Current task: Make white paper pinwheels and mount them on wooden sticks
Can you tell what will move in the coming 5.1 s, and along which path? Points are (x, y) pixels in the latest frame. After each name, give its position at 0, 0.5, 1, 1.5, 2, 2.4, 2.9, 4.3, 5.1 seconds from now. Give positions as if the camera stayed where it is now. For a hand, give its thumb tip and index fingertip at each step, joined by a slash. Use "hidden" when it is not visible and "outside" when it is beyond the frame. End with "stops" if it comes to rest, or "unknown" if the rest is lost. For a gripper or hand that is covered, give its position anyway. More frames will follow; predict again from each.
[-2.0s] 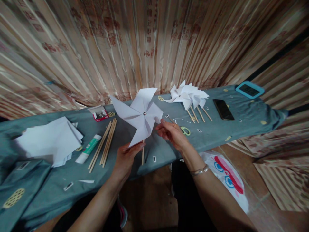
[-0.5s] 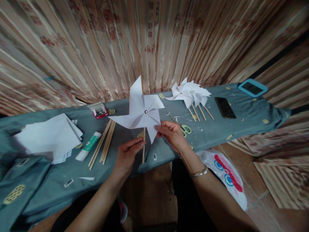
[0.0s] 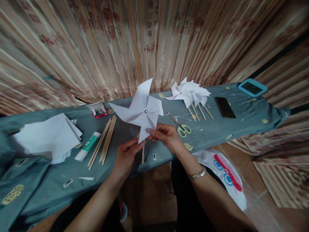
white paper pinwheel on a wooden stick: (145, 114) (150, 118) (145, 115) (144, 114) (144, 114) (140, 112) (148, 116) (145, 113) (143, 113)
right hand: (151, 130)/(152, 134) (170, 113)/(171, 110) (163, 119)/(165, 116) (156, 126)/(160, 126) (149, 133)/(152, 132) (164, 120)/(160, 124) (170, 114)/(170, 110) (163, 120)/(161, 116) (155, 127)/(156, 119)

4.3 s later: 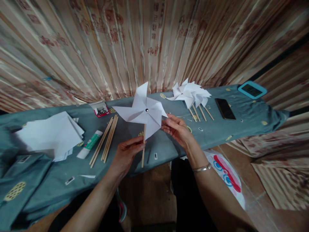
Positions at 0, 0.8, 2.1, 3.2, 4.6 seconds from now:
white paper pinwheel on a wooden stick: (146, 113) (144, 113) (148, 115) (147, 114) (179, 97)
right hand: (165, 120)/(163, 116) (157, 126)/(158, 119) (166, 118)/(168, 114) (148, 134)/(150, 131) (187, 113)/(187, 112)

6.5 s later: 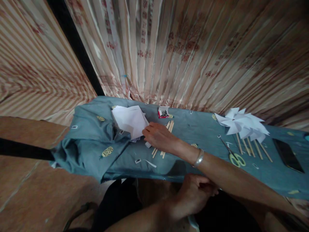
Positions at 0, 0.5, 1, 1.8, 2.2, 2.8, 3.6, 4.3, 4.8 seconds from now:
white square paper sheet: (131, 121) (130, 120) (130, 120) (210, 151) (210, 156) (200, 153) (194, 153) stops
left hand: (214, 190)/(223, 192) (217, 194)/(225, 193) (216, 192)/(223, 190) (208, 182)/(215, 175) (194, 171)/(196, 168) (189, 165)/(194, 155) (194, 183)/(198, 165) (192, 182)/(196, 164) (191, 181)/(196, 164)
right hand: (145, 137)/(146, 136) (141, 134)/(142, 136) (142, 132)/(146, 134) (220, 173)/(213, 174) (212, 171)/(208, 166) (197, 150)/(193, 147) (194, 147)/(192, 144) stops

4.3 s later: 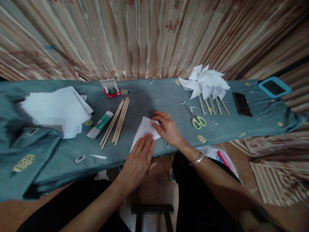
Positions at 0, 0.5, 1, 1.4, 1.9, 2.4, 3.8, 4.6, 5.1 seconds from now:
white square paper sheet: (146, 131) (145, 131) (149, 130) (150, 131) (151, 132) (153, 130) (163, 137) (158, 132) (158, 132)
left hand: (154, 160)/(155, 142) (153, 159)/(155, 142) (153, 157)/(155, 141) (140, 167)/(143, 149) (133, 176)/(137, 156) (134, 175)/(137, 157) (163, 136)/(158, 131) (152, 127)/(147, 117) (160, 128)/(159, 125)
right hand: (153, 123)/(151, 120) (153, 123)/(151, 120) (159, 134)/(164, 118) (173, 126)/(175, 115) (175, 123)/(168, 116) (178, 112)/(170, 121) (175, 149)/(166, 147) (171, 147)/(161, 145) (159, 132)/(156, 131)

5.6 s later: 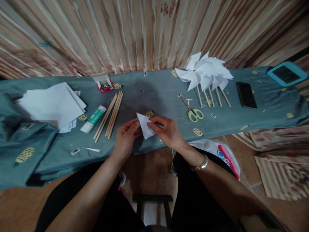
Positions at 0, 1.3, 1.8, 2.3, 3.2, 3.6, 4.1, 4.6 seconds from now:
white square paper sheet: (146, 126) (148, 127) (150, 130) (150, 132) (152, 135) (154, 129) stops
left hand: (144, 121)/(144, 119) (147, 120)/(146, 120) (147, 122)/(147, 122) (146, 121)/(144, 119) (145, 120)/(144, 116) (144, 131)/(150, 129) (147, 139)/(151, 139) (146, 138)/(151, 132)
right hand: (148, 124)/(146, 124) (149, 125)/(150, 117) (151, 125)/(151, 114) (150, 128)/(150, 118) (152, 129)/(150, 121) (153, 123)/(153, 117) stops

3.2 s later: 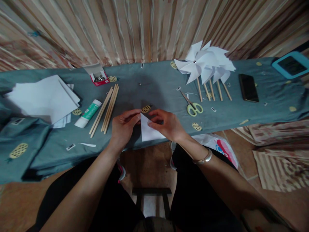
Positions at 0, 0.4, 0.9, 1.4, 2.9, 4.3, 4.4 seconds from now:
white square paper sheet: (149, 130) (152, 124) (152, 123) (152, 124) (155, 125) stops
left hand: (141, 114)/(141, 111) (141, 126)/(147, 124) (144, 134)/(148, 134) (142, 132)/(148, 127) (148, 141)/(154, 129) (145, 143)/(153, 132) (145, 143)/(154, 132)
right hand: (149, 124)/(148, 116) (150, 118)/(150, 112) (152, 118)/(151, 111) (152, 117)/(151, 111) (160, 131)/(163, 114) (166, 123)/(166, 111) (168, 123)/(167, 111)

